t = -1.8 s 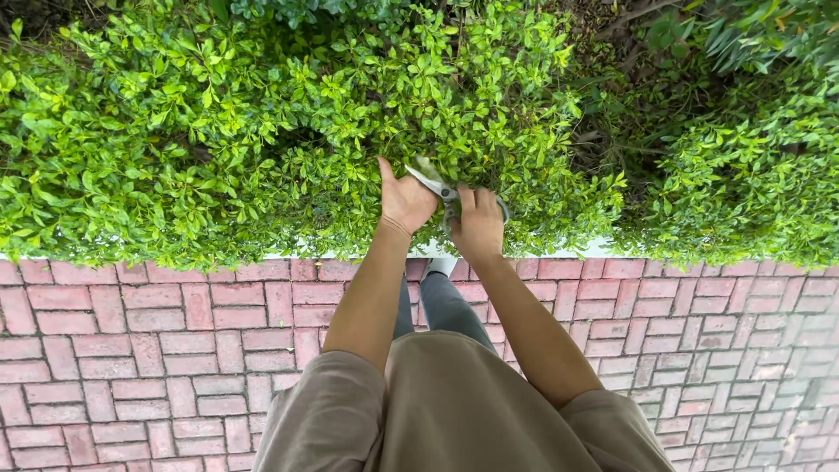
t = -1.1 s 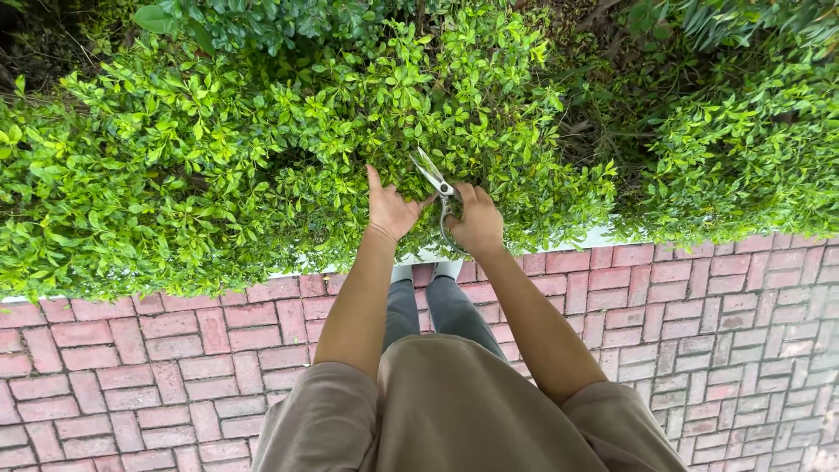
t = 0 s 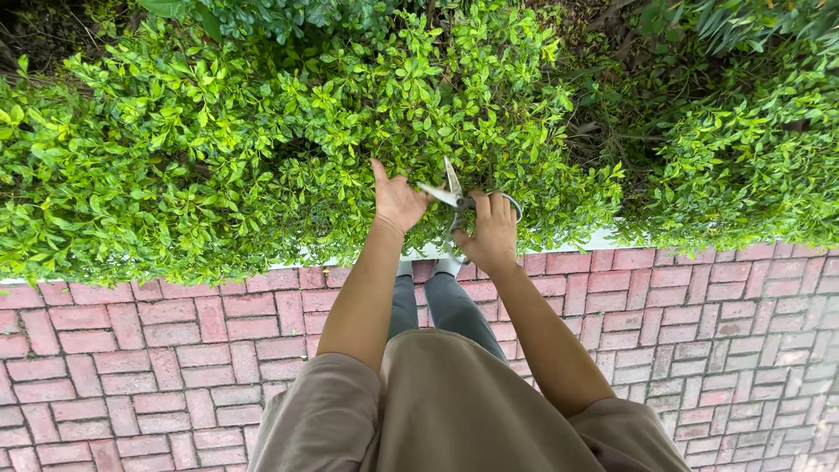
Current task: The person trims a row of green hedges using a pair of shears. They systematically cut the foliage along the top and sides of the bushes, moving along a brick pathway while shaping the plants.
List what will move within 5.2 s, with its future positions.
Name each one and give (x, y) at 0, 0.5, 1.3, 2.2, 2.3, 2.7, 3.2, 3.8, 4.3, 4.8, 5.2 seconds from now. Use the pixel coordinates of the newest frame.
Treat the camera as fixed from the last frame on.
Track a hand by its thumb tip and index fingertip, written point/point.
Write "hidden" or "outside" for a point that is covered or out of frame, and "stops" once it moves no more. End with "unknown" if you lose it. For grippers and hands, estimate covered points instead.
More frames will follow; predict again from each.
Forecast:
silver garden shears: (461, 202) (454, 194) (448, 204) (420, 186) (407, 187) (421, 175) (483, 201) (504, 211) (509, 187) (490, 177) (453, 156)
left hand: (368, 159)/(420, 157) (370, 164)/(420, 164) (383, 180)/(387, 177) (377, 176)/(377, 163) (379, 178)/(385, 174) (407, 184)/(398, 159) (457, 242)/(467, 207) (457, 235)/(459, 209) (486, 161)/(485, 155) (473, 159)/(468, 156) (394, 248)/(388, 237)
right hand: (462, 227)/(473, 191) (463, 221)/(466, 190) (454, 230)/(463, 196) (428, 216)/(433, 178) (419, 218)/(422, 179) (431, 202)/(430, 174) (482, 229)/(492, 200) (497, 237)/(522, 211) (510, 216)/(525, 188) (496, 203)/(502, 180) (450, 174)/(456, 157)

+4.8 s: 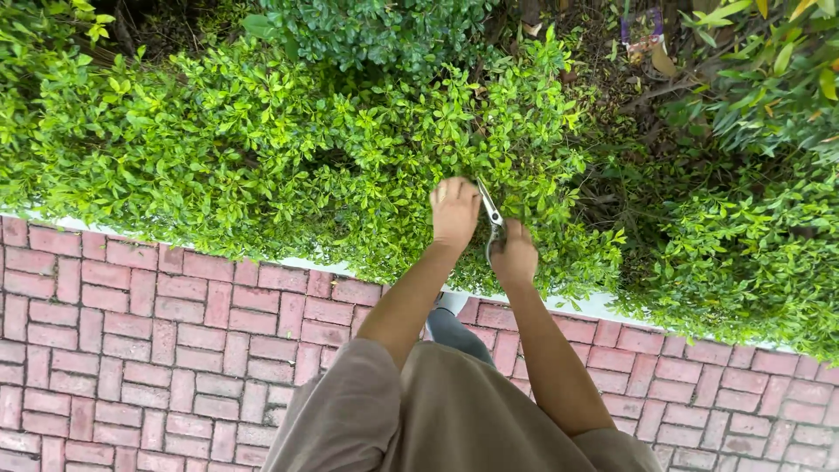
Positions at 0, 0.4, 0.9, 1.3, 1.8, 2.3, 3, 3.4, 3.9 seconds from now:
silver garden shears: (496, 218) (467, 193) (432, 245) (384, 201) (398, 167) (383, 154) (330, 152) (336, 151) (344, 143)
left hand: (482, 197)/(478, 194) (397, 258)/(394, 248) (333, 265)/(333, 260) (282, 241)/(285, 235) (252, 227)/(257, 219) (263, 223)/(268, 215) (260, 221)/(264, 214) (276, 138)/(283, 127) (300, 97)/(300, 93)
right hand: (497, 242)/(506, 223) (462, 208)/(470, 195) (425, 271)/(443, 238) (364, 223)/(400, 202) (389, 188)/(407, 175) (375, 177)/(400, 156) (331, 179)/(344, 151) (339, 174)/(343, 150) (342, 171)/(358, 140)

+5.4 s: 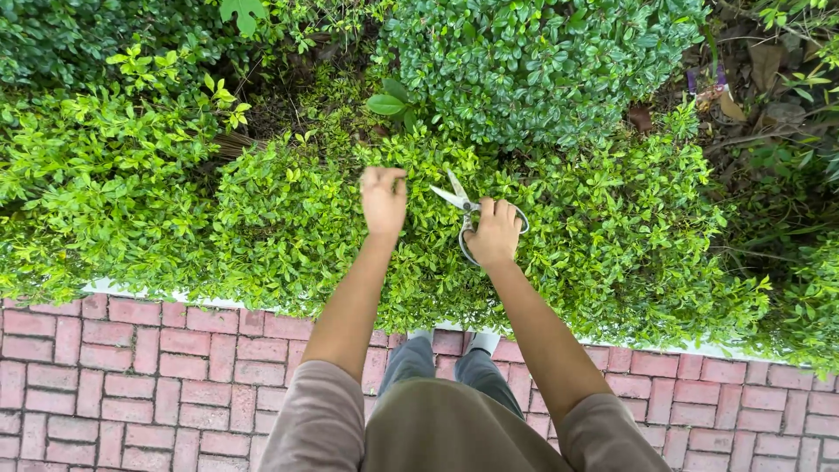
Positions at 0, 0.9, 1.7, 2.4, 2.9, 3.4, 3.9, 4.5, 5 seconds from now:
silver garden shears: (468, 206) (438, 258) (543, 300) (436, 280) (427, 278) (419, 273) (398, 278) (390, 277) (389, 278)
left hand: (394, 179)/(399, 174) (362, 201)/(346, 187) (482, 316)/(479, 275) (392, 268)/(380, 253) (398, 259)/(399, 252) (389, 262)/(391, 258) (360, 266)/(357, 252) (356, 262)/(355, 257) (364, 266)/(364, 263)
right hand: (468, 233)/(483, 202) (452, 266)/(454, 245) (544, 321)/(553, 303) (445, 304)/(448, 273) (435, 305)/(441, 270) (436, 289)/(431, 272) (410, 299)/(408, 270) (407, 288)/(401, 268) (408, 287)/(399, 266)

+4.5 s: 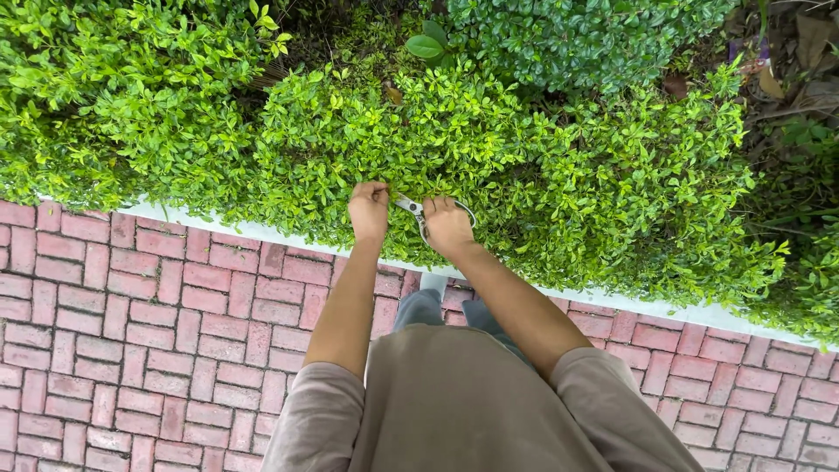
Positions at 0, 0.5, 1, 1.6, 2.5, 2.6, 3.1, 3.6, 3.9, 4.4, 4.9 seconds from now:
silver garden shears: (417, 210) (416, 210) (422, 205) (464, 202) (474, 203) (473, 202) (489, 213) (491, 281) (512, 263) (502, 238) (513, 266)
left hand: (384, 191)/(384, 187) (391, 199)/(391, 196) (382, 182)/(377, 176) (414, 127)/(411, 92) (445, 182)/(459, 179) (447, 180)/(462, 178) (449, 181)/(457, 171) (456, 213)/(463, 206) (476, 240)/(464, 222) (468, 222)/(468, 219) (464, 260)/(473, 252)
right hand: (433, 223)/(428, 202) (434, 221)/(427, 199) (429, 231)/(438, 203) (465, 220)/(474, 201) (468, 227)/(489, 206) (469, 227)/(487, 204) (487, 235)/(500, 215) (484, 299)/(495, 277) (517, 280)/(526, 258) (513, 248)/(513, 233) (507, 289)/(530, 264)

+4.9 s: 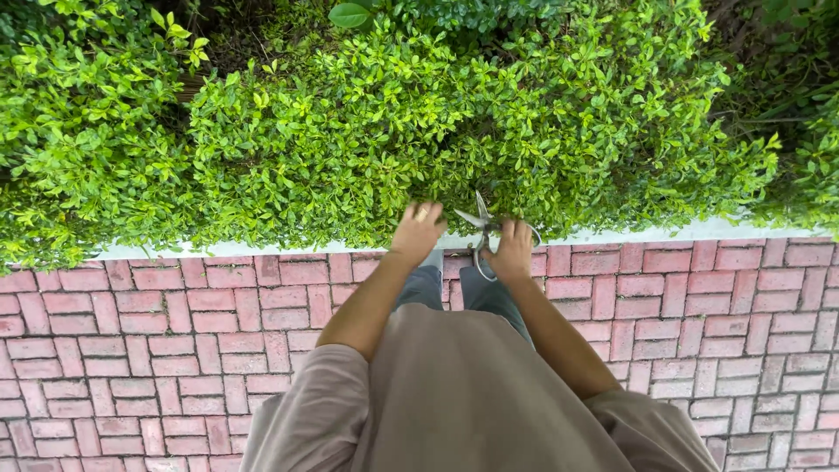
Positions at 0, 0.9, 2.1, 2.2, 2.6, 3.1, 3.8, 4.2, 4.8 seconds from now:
silver garden shears: (486, 226) (559, 266) outside outside outside (795, 234) outside outside outside
left hand: (433, 231)/(441, 220) (482, 215)/(486, 216) (778, 231)/(778, 230) (778, 213)/(780, 202) (740, 194)/(735, 185) (765, 203)/(763, 193) (717, 193)/(705, 185) (766, 193)/(745, 189) outside
right hand: (485, 250)/(503, 219) (550, 290)/(577, 265) outside outside outside (798, 239)/(787, 244) outside outside outside

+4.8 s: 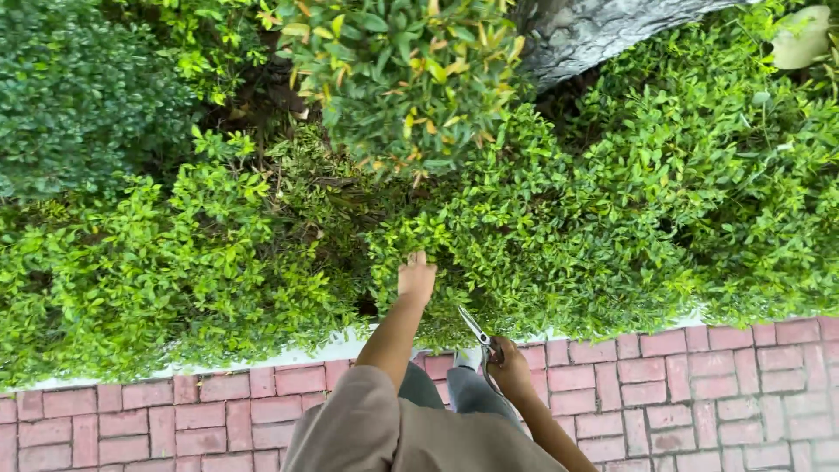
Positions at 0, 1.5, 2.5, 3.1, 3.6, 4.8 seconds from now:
silver garden shears: (485, 340) (505, 263) (543, 264) (543, 188) (523, 172) (514, 287)
left hand: (429, 276)/(434, 271) (458, 217)/(459, 208) (454, 163)/(453, 162) (496, 145)/(494, 128) (476, 141)/(477, 140) (441, 273)/(447, 263)
right hand: (490, 362)/(493, 341) (517, 283)/(517, 260) (550, 289)/(554, 266) (545, 210)/(558, 179) (532, 193)/(535, 175) (520, 301)/(525, 278)

